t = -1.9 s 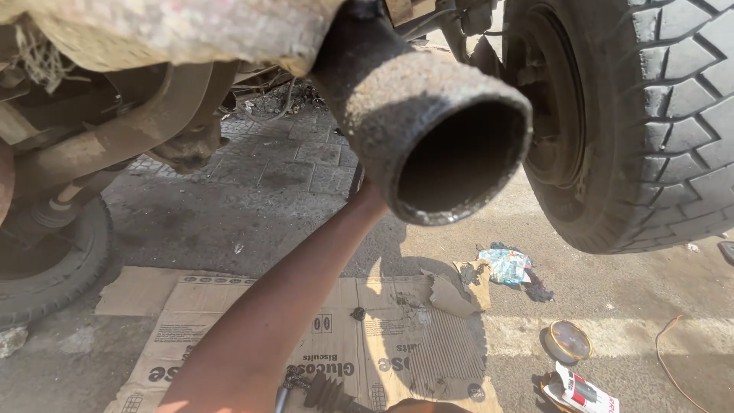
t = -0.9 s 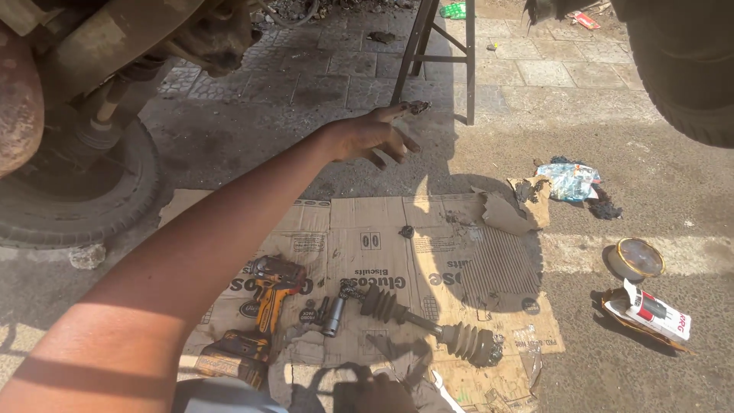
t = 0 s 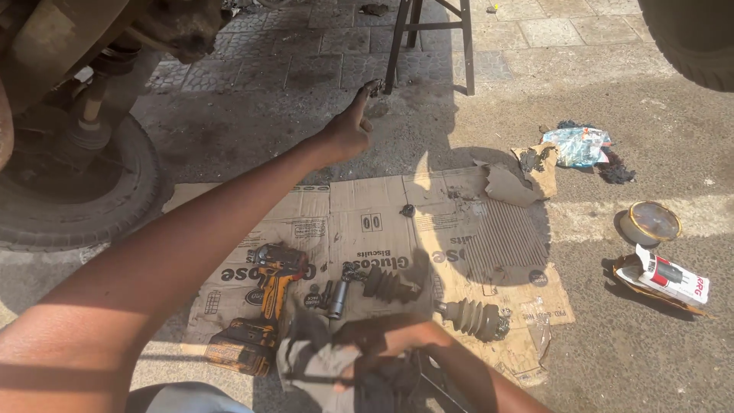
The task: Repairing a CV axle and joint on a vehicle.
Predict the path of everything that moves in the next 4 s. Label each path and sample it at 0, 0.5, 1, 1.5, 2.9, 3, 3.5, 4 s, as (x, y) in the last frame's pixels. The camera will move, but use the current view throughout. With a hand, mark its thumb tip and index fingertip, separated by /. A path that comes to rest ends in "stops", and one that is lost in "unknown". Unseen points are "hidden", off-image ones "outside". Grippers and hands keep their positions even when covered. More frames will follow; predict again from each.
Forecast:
dirty grey rag: (327, 367) (434, 367) hidden hidden (350, 340) (334, 347) (334, 378) (316, 360)
left hand: (365, 147)/(371, 84) (437, 197)/(457, 166) (519, 187)/(531, 164) (521, 211)/(518, 204) (339, 370)/(323, 348) (349, 390)/(327, 354) (332, 410)/(335, 392) (326, 395)/(323, 379)
right hand: (351, 356)/(344, 332) (468, 247)/(478, 231) (515, 242)/(537, 222) (519, 242)/(538, 224) (331, 339)/(328, 306) (333, 354)/(331, 327) (335, 371)/(323, 382) (326, 348)/(321, 350)

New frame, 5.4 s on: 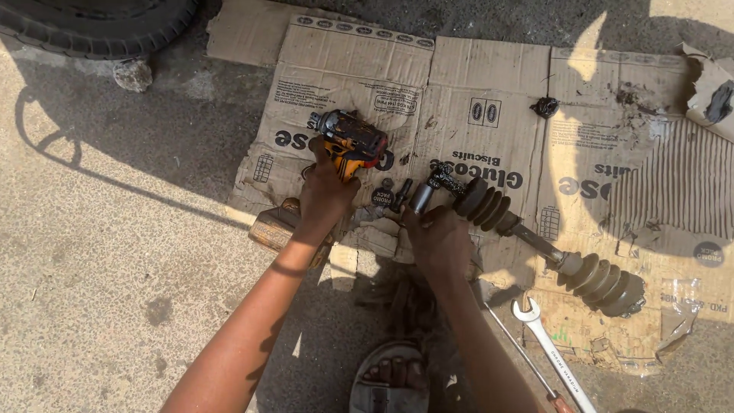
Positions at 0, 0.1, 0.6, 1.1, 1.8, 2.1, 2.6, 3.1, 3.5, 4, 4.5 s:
orange and black impact wrench: (333, 170) (336, 169) (305, 247) (317, 283) (478, 187) hidden outside outside outside outside outside
silver deep socket: (421, 198) (422, 201) (424, 225) (461, 215) hidden hidden hidden hidden hidden hidden hidden
left hand: (354, 182)/(313, 133) (356, 182)/(315, 131) (339, 255)/(313, 210) (360, 305)/(354, 286) (659, 200)/(638, 132) unknown
right hand: (405, 210)/(422, 222) (405, 210)/(423, 225) (421, 238)/(414, 242) (465, 236)/(452, 237) outside/(657, 192) outside outside outside outside unknown

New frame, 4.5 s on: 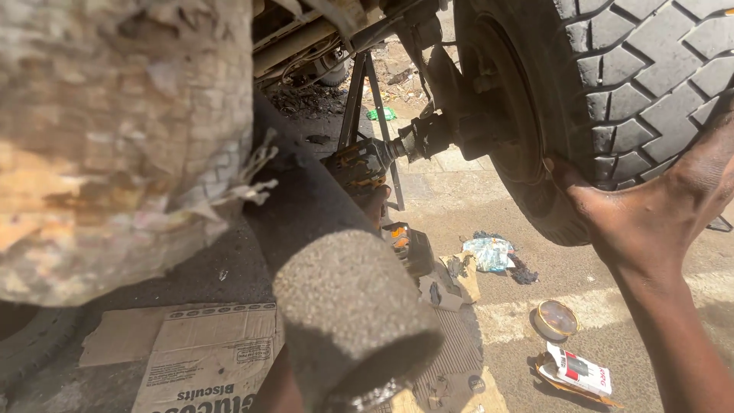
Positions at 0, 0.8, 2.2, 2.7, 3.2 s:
orange and black impact wrench: (373, 201) (381, 221) (152, 408) (183, 411) (183, 411)
silver deep socket: (400, 147) (392, 152) (221, 351) (234, 382) (234, 382)
left hand: (384, 191)/(382, 195) (384, 199)/(375, 214) (162, 370)/(140, 375) (291, 274)/(291, 259) outside
right hand: (568, 175)/(689, 117) (544, 184)/(723, 124) unknown

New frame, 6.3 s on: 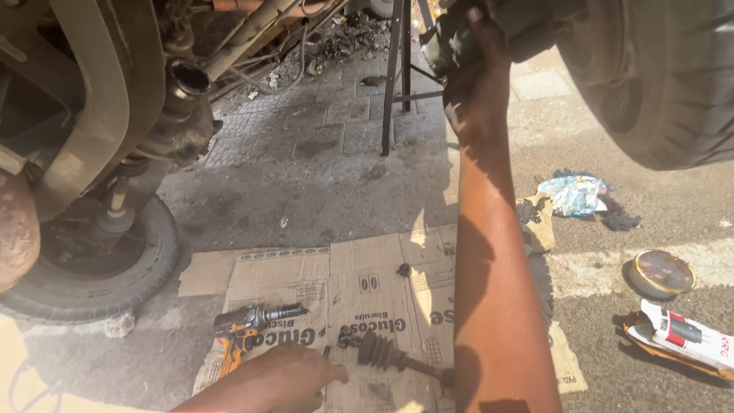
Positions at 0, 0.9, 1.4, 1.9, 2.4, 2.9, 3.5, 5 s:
dirty grey rag: hidden hidden hidden hidden outside outside (313, 392) (305, 392)
right hand: (479, 19)/(470, 17) outside outside outside (425, 122)/(412, 122) outside (347, 401)/(330, 371) outside/(292, 410)

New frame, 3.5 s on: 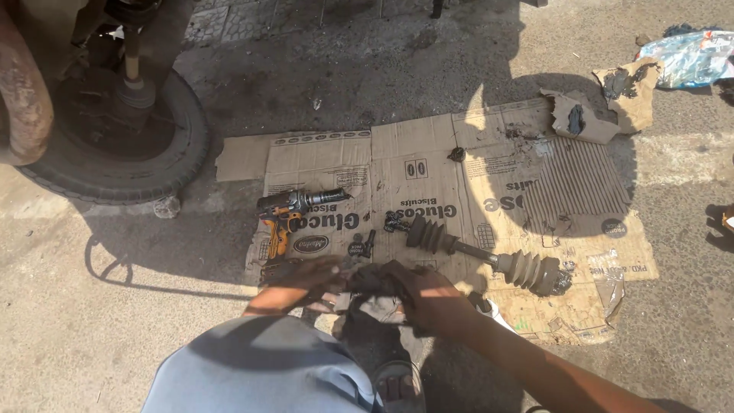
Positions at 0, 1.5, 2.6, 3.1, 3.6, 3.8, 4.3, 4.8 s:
dirty grey rag: (373, 289) (359, 290) (349, 299) hidden hidden hidden hidden hidden
silver combination spanner: (495, 313) (495, 313) (495, 313) (523, 189) (560, 20) outside outside outside
left hand: (335, 269)/(339, 262) (359, 310)/(358, 301) (332, 297)/(331, 293) unknown
right hand: (406, 298)/(387, 270) (356, 317)/(347, 305) (384, 331)/(387, 306) unknown

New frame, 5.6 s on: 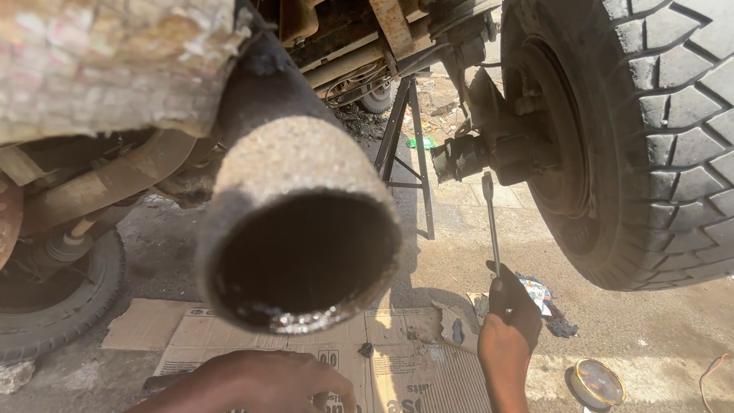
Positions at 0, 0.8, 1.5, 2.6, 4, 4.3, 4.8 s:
silver combination spanner: (494, 239) (500, 223) (500, 278) (485, 266) (484, 250) (498, 251) (523, 268)
left hand: outside/(344, 412) outside/(344, 402) (385, 408)/(404, 373) outside/(339, 400) (294, 376)/(302, 358) (374, 246)/(379, 199) (466, 184)/(448, 135)
right hand: (500, 281)/(491, 271) (508, 251)/(512, 277) (483, 266)/(472, 272) (462, 287)/(460, 257) (472, 266)/(465, 256) (495, 260)/(479, 233) (515, 263)/(498, 245)

